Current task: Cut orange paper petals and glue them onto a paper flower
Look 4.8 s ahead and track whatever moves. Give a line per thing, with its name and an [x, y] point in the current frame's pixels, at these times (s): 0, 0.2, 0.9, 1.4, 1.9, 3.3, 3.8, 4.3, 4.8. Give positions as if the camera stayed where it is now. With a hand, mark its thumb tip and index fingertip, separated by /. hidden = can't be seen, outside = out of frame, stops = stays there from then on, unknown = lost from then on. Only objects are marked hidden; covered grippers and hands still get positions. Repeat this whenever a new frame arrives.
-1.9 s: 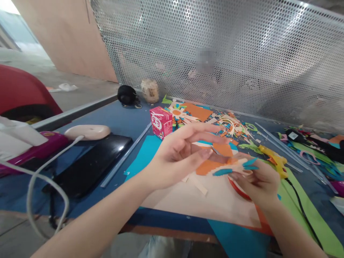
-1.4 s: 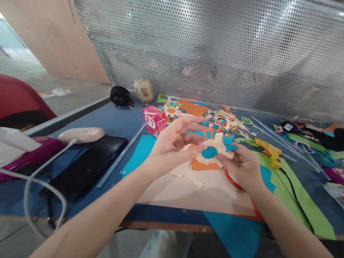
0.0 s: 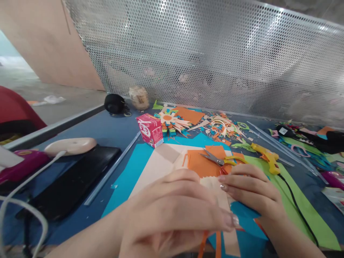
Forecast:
cream paper flower with blue center: [223, 211] [223, 212] [224, 214] [223, 213] [219, 173] [216, 141] [209, 147] [215, 147] [205, 156]

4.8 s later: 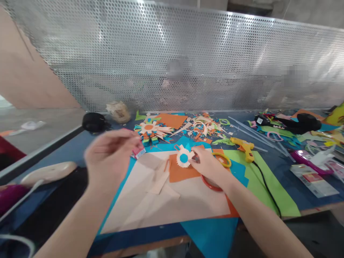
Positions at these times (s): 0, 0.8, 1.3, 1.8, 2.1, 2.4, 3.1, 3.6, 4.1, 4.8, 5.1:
cream paper flower with blue center: [184, 158] [181, 160] [182, 166] [188, 163] [190, 164] [184, 154] [183, 157] stops
right hand: [192, 158]/[190, 156] [183, 160]/[177, 161] [188, 156]/[183, 157] [199, 146]/[200, 147] [184, 154]/[188, 153] [223, 153]/[218, 157] [207, 194]/[193, 190] [212, 205]/[197, 199] [223, 193]/[218, 196] outside [294, 239]/[278, 213]

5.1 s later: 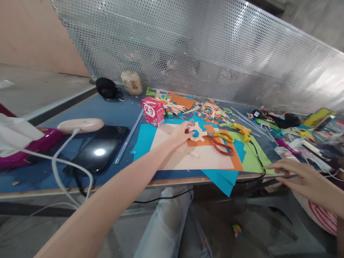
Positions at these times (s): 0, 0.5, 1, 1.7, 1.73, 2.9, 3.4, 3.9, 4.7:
cream paper flower with blue center: [196, 133] [196, 134] [197, 133] [196, 134] [196, 134] [198, 123] [200, 126] stops
left hand: [194, 133]/[193, 128] [194, 133]/[192, 128] [195, 133]/[193, 129] [194, 133]/[193, 129] [194, 133]/[193, 129] [193, 123]/[193, 120] [194, 128]/[197, 120] [196, 131]/[200, 128] [196, 128]/[199, 123]
right hand: [274, 176]/[265, 167] [266, 175]/[260, 169] [251, 168]/[244, 155] [248, 197]/[237, 190] [251, 197]/[241, 190] [201, 124]/[201, 124] [208, 130]/[205, 132] stops

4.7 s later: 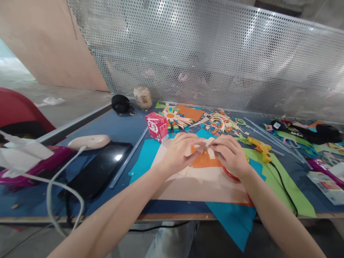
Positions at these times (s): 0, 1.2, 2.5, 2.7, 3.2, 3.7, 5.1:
cream paper flower with blue center: [206, 146] [205, 146] [203, 165] stops
yellow hot glue gun: [261, 147] [268, 139] [242, 124] [243, 123] [247, 122] [244, 123] [244, 123]
left hand: [200, 148]/[203, 143] [195, 146]/[200, 145] [215, 131]/[204, 119] [217, 130]/[206, 119] [221, 132]/[211, 123] [235, 126]/[225, 114] [229, 119]/[224, 114]
right hand: [214, 147]/[211, 151] [258, 136]/[269, 134] [236, 129]/[249, 130] [236, 129]/[249, 130] [238, 126]/[247, 130] [237, 126]/[243, 131] [238, 125]/[241, 131]

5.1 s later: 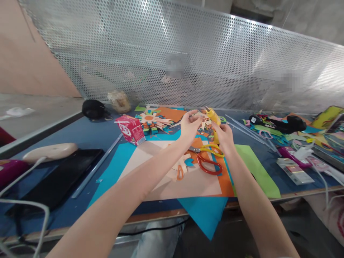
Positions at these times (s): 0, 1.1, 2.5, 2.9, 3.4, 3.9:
yellow hot glue gun: [214, 119] [229, 117] [189, 141] [181, 146] [184, 145] [185, 146]
left hand: [202, 117]/[198, 112] [214, 124]/[214, 120] [172, 151]/[177, 146] [172, 154]/[179, 146] [171, 158]/[180, 153] [172, 158]/[178, 155]
right hand: [212, 121]/[216, 127] [227, 115]/[229, 125] [196, 144]/[200, 137] [191, 148]/[194, 148] [193, 148]/[196, 148] [195, 147]/[197, 148]

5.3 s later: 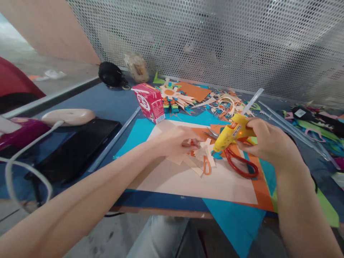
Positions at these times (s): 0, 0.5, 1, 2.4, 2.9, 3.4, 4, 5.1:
cream paper flower with blue center: hidden [207, 152] [208, 150] [208, 130] [215, 127] [211, 133] [214, 137] [220, 142]
yellow hot glue gun: [232, 132] [267, 132] [277, 141] stops
thin orange paper petal: [184, 149] [184, 149] [184, 149] [184, 149] [184, 149] [185, 147] [185, 146] [199, 149]
right hand: [238, 138]/[245, 135] [264, 133]/[273, 135] [221, 148]/[208, 145] [227, 141]/[215, 131] [218, 132]/[230, 136] [215, 136]/[225, 140] [216, 140]/[217, 137] [214, 147]/[215, 146]

